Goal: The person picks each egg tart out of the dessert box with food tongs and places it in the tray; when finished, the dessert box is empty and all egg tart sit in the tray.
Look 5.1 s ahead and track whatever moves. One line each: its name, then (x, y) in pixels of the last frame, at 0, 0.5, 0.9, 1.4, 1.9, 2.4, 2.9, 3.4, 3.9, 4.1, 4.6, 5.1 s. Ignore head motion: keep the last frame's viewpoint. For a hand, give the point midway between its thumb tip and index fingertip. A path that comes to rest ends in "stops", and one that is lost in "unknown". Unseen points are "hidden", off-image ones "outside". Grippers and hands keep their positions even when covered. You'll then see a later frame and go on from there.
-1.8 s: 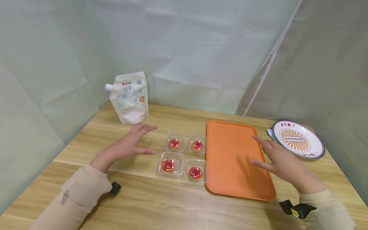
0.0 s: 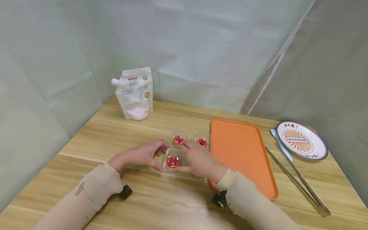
clear plastic lid: (175, 160) (174, 160) (174, 159) (174, 159) (176, 159) (179, 157) (181, 157) (182, 157) (179, 162) (178, 165) (173, 175) (166, 186)
left hand: (160, 161) (161, 162) (161, 162) (161, 161) (161, 160) (163, 154) (173, 162) (174, 160) (170, 162) (166, 165) (159, 173) (153, 181)
right hand: (168, 158) (167, 162) (165, 161) (165, 158) (169, 156) (176, 154) (182, 154) (184, 154) (182, 160) (181, 164) (176, 175) (169, 184)

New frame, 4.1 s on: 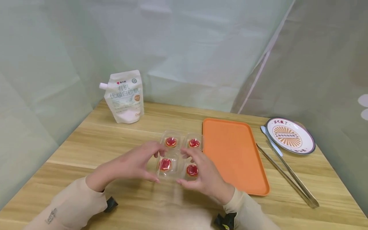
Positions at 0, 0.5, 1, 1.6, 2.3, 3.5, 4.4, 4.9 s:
clear plastic lid: (170, 166) (165, 176) (158, 188) (158, 192) (157, 193) stops
left hand: (157, 167) (151, 176) (144, 184) (145, 192) (143, 192) (160, 167) (179, 167) (179, 169)
right hand: (172, 166) (167, 176) (161, 186) (161, 194) (159, 196) (174, 175) (182, 168) (182, 168)

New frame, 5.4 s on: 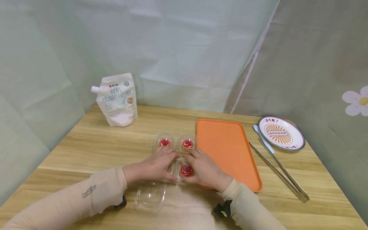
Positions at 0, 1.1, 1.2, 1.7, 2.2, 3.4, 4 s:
clear plastic lid: (186, 169) (187, 166) (187, 166) (188, 164) (193, 165) (190, 181) (186, 194)
left hand: (173, 170) (174, 170) (174, 169) (176, 166) (182, 166) (177, 181) (174, 195)
right hand: (175, 168) (178, 166) (180, 165) (191, 162) (194, 162) (192, 182) (189, 197)

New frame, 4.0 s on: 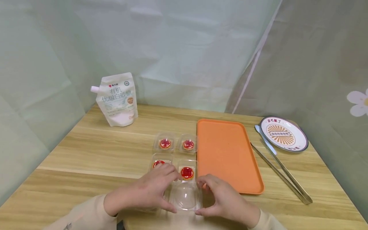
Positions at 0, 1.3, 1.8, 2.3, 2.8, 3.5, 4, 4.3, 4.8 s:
clear plastic lid: (186, 196) (183, 200) stops
left hand: (174, 196) (169, 199) (167, 186) (158, 155) (151, 140) (148, 140) (150, 143) stops
right hand: (189, 199) (187, 202) (190, 200) (189, 181) (181, 157) (162, 138) (155, 140) (152, 142) (151, 143)

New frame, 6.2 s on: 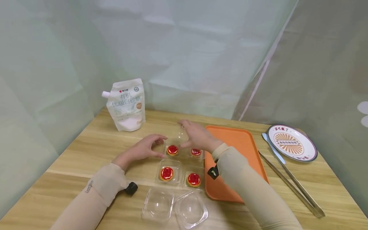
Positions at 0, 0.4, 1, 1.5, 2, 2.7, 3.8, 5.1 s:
clear plastic lid: (179, 134) (181, 130) (179, 130) (176, 131) (174, 132) (174, 132) hidden (172, 131)
left hand: (160, 147) (160, 148) (159, 147) (160, 148) (160, 148) (160, 148) (173, 145) (183, 150)
right hand: (172, 134) (177, 128) (172, 125) (172, 129) (172, 131) (172, 131) (180, 137) (184, 150)

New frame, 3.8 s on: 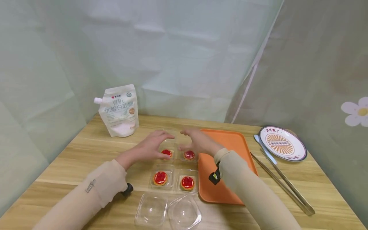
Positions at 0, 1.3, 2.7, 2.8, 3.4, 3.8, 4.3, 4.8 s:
clear plastic lid: (189, 153) (188, 152) (196, 137) (196, 136) (195, 133) (193, 134) (191, 136) (191, 138)
left hand: (166, 148) (176, 154) stops
right hand: (173, 141) (177, 153) (190, 135) (190, 133) (190, 128) (186, 130) (186, 133) (187, 136)

